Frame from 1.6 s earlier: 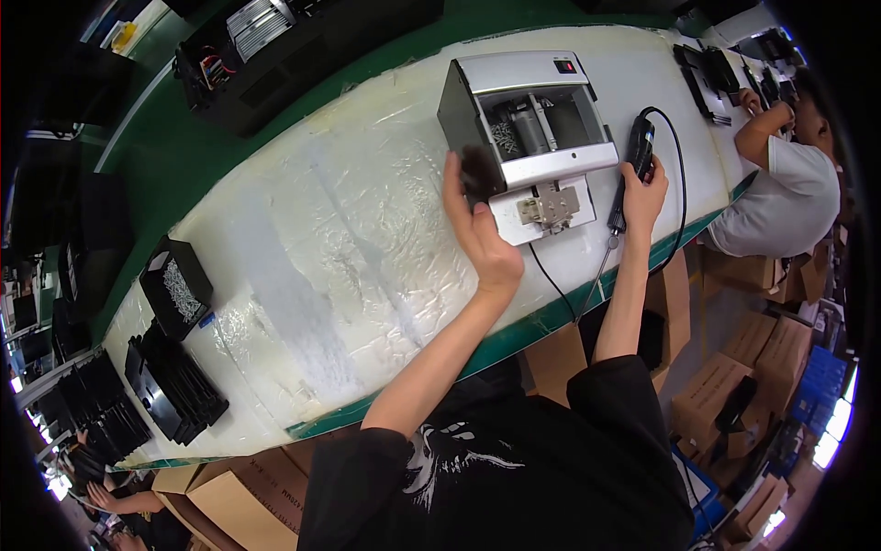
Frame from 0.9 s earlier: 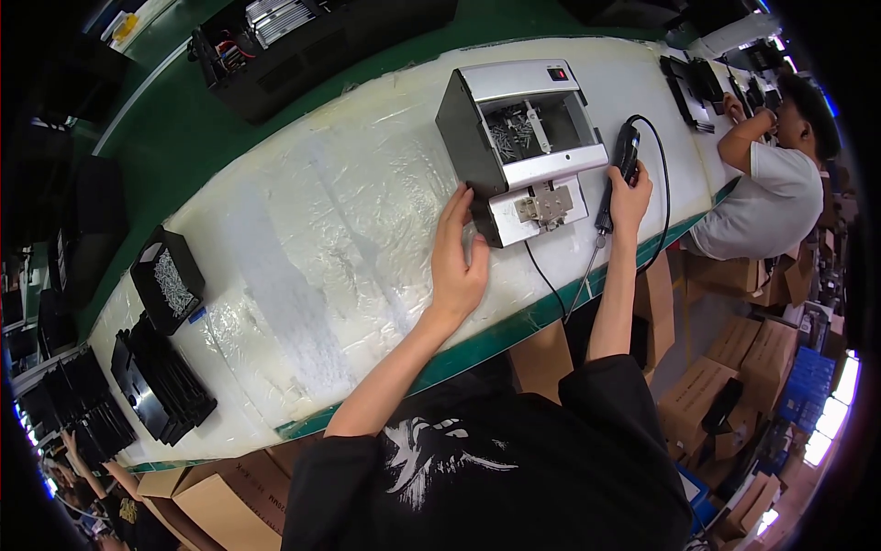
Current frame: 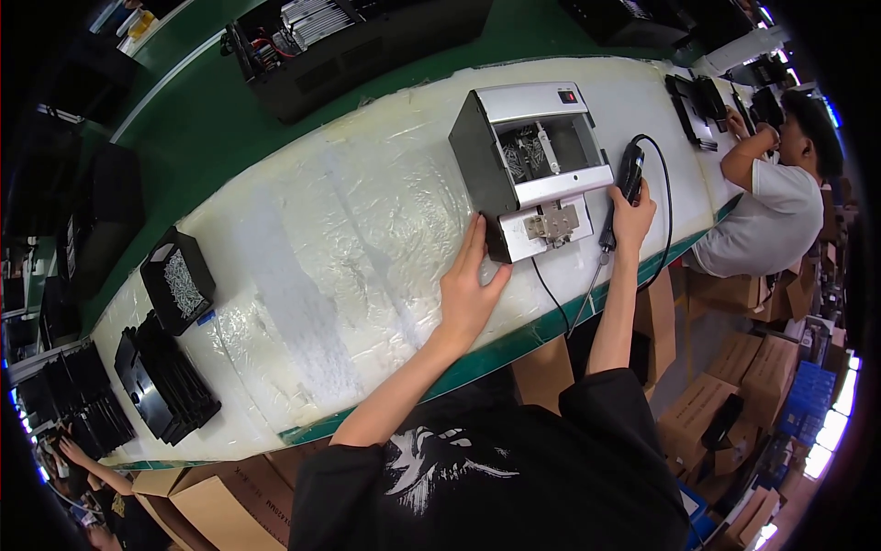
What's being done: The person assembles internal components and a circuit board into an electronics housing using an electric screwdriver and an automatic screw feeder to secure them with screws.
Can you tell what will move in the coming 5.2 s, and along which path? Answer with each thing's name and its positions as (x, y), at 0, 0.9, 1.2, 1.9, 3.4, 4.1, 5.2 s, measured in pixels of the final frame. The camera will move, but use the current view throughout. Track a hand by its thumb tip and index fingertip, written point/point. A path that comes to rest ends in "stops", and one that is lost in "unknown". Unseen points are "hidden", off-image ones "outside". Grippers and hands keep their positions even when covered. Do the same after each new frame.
silver and black automatic screw feeder: (531, 165) (531, 165) (531, 165) (553, 168) (542, 160) (536, 163) (530, 165)
black bin of screws: (178, 281) (178, 281) (178, 281) (178, 281) (178, 281) (178, 281) (217, 245)
left hand: (507, 264)/(481, 216) (500, 264)/(491, 221) (503, 262)/(472, 204) (531, 233)/(540, 102) (529, 222)/(483, 113) (455, 242)/(464, 219) (191, 268)/(182, 253)
right hand: (611, 188)/(640, 178) (611, 188)/(639, 181) (618, 186)/(640, 180) (548, 250)/(593, 207) (558, 240)/(589, 194) (533, 255)/(584, 227) (390, 305)/(382, 286)

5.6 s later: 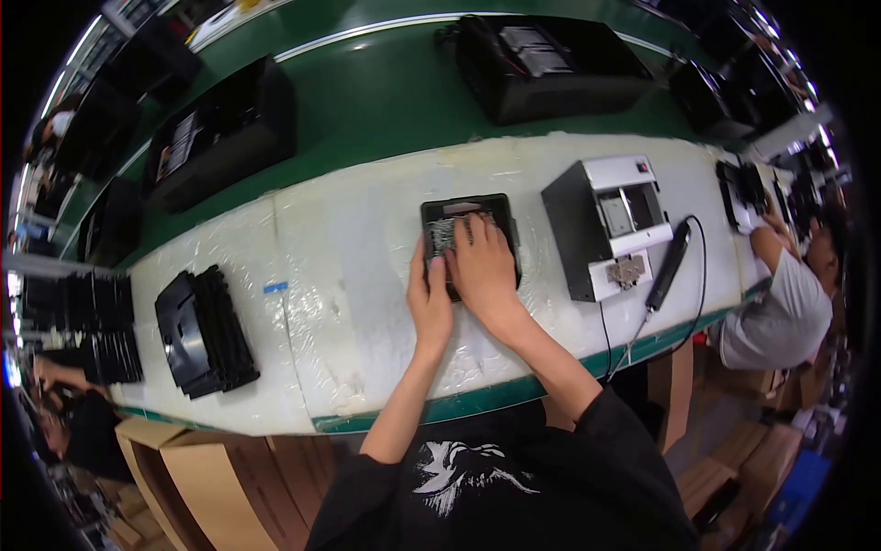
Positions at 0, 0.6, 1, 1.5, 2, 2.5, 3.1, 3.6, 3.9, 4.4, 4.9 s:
handful of silver screws: hidden hidden hidden hidden hidden (515, 221) (635, 175) (632, 177) (628, 184) (630, 191) (629, 194)
right hand: (450, 252)/(458, 222) (432, 262)/(444, 252) (434, 252)/(446, 252) (474, 201)/(471, 219) (457, 205)/(465, 223) (532, 170)/(513, 193) (661, 149)/(634, 168) (653, 151)/(630, 175) (648, 154)/(629, 177) stops

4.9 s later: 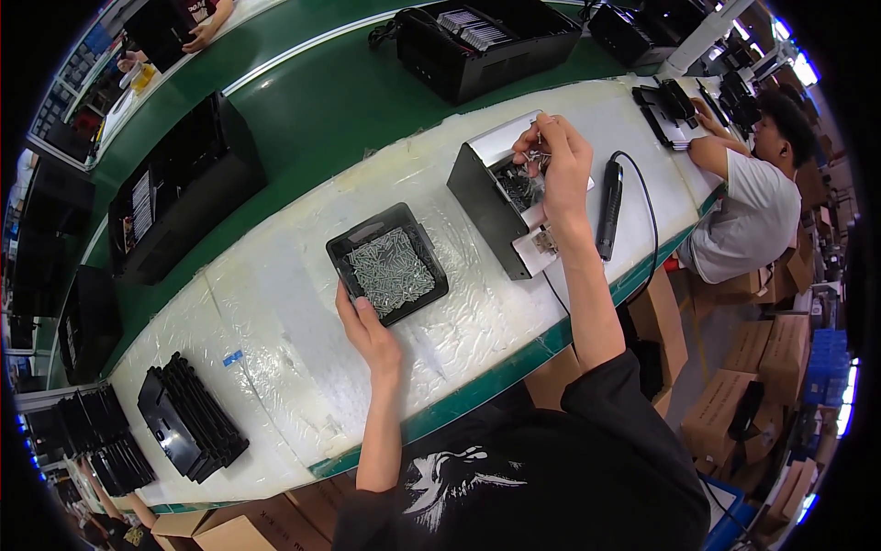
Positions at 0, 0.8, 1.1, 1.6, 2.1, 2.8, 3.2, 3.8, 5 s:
right hand: (544, 115)/(529, 139) (539, 120)/(527, 144) (549, 122)/(533, 146) (541, 123)/(528, 145) (499, 330)/(501, 315) (507, 336)/(509, 326) (527, 327)/(528, 326) (537, 261)/(541, 249) (582, 233)/(572, 227)

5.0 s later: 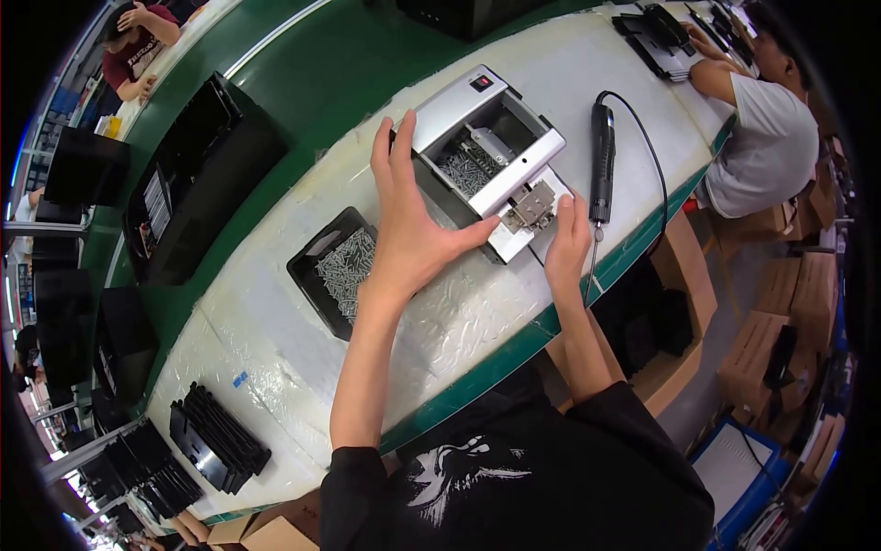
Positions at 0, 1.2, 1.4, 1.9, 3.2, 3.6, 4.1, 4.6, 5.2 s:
silver and black automatic screw feeder: (485, 158) (468, 174) stops
black bin of screws: (340, 270) (270, 342) (249, 361) (219, 377) stops
black electronics housing with heat sink: (201, 179) (201, 179) (201, 179) (201, 179) (287, 284) (249, 356) (256, 349) (246, 364) (284, 322)
bundled black power cord: hidden hidden hidden hidden (231, 288) (231, 288) (230, 355) (757, 172) (543, 387)
left hand: (490, 222)/(410, 111) (256, 366)/(233, 354) (234, 384)/(217, 378) (191, 298)/(166, 282) (420, 358)/(388, 330) (432, 400)/(414, 377) (433, 396)/(421, 383) (430, 408)/(416, 397) (412, 369)/(409, 356)
right hand: (571, 196)/(561, 188) (583, 190)/(573, 185) (587, 189)/(573, 186) (586, 193)/(575, 185) (374, 268)/(383, 212) (233, 345)/(206, 324) (222, 338)/(214, 328) (764, 355)/(783, 174) (562, 401)/(563, 381)

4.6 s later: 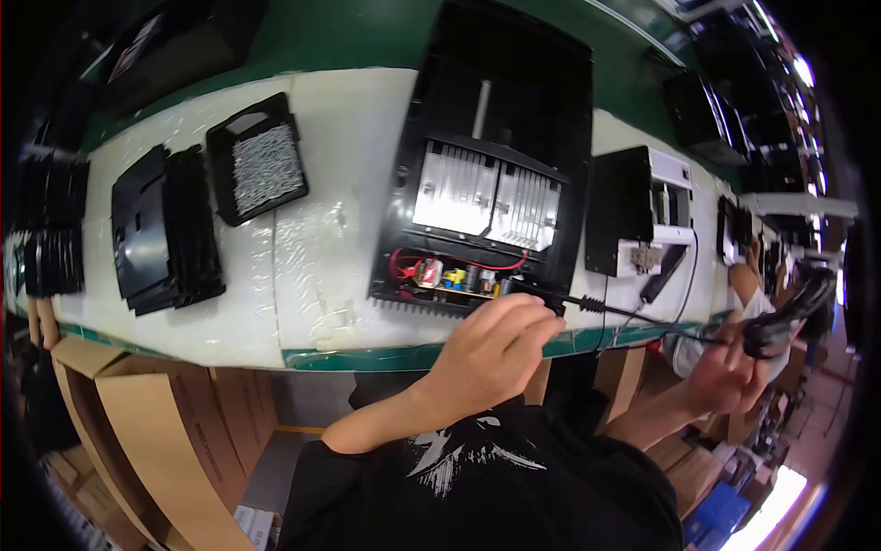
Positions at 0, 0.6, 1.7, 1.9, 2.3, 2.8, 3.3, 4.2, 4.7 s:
black electronics housing with heat sink: (489, 165) (500, 173) (477, 178) (477, 184) (487, 175) (468, 190) (481, 195) (500, 196) (500, 196)
bundled black power cord: (785, 317) (580, 382) (570, 339) (571, 350) (570, 365) (564, 356) stops
black plastic divider panel: hidden hidden hidden hidden (148, 218) (148, 218) (141, 216) (538, 202) (535, 149)
left hand: (535, 343)/(558, 323) (546, 299)/(573, 287) (532, 304)/(538, 293) (533, 304)/(539, 295) (547, 299)/(544, 293) (551, 324)/(550, 315) (181, 206)/(112, 190) (471, 226)/(444, 55) (400, 96)/(421, 68)
right hand: (761, 390)/(793, 323) (592, 397)/(587, 385) (556, 317)/(559, 326) (559, 312)/(561, 325) (554, 303)/(553, 317) (559, 289)/(567, 246) (571, 287)/(579, 253) (604, 240)/(631, 180) (575, 176)/(609, 153)

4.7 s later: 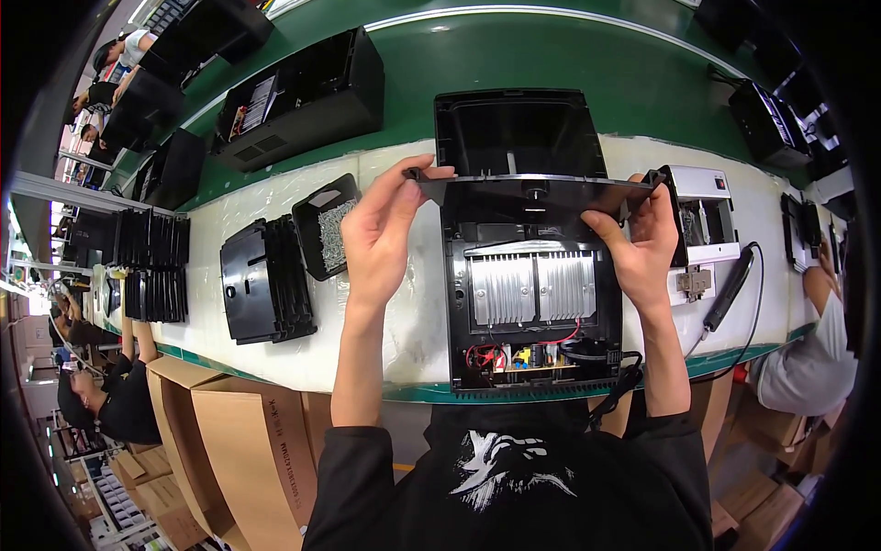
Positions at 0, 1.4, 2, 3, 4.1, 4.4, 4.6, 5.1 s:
black electric screwdriver: (730, 289) (730, 289) (730, 289) (752, 318) (791, 312) (787, 225) (798, 314) (757, 411)
black electronics housing with heat sink: (529, 248) (529, 248) (529, 248) (524, 257) (543, 232) (545, 233) stops
black plastic divider panel: (534, 201) (532, 221) (544, 222) (538, 195) stops
left hand: (414, 182)/(429, 154) (451, 225)/(454, 181) (504, 222)/(523, 206) (448, 333)/(459, 303) (471, 311)/(473, 302) (478, 303)/(485, 303) (487, 300)/(495, 305) (490, 297)/(495, 309)
right hand: (589, 215)/(617, 185) (580, 220)/(598, 182) (575, 216)/(571, 205) (751, 314)/(755, 307) (831, 378)/(807, 303) (810, 208)/(801, 193) (843, 333)/(833, 312) (763, 528)/(776, 438)

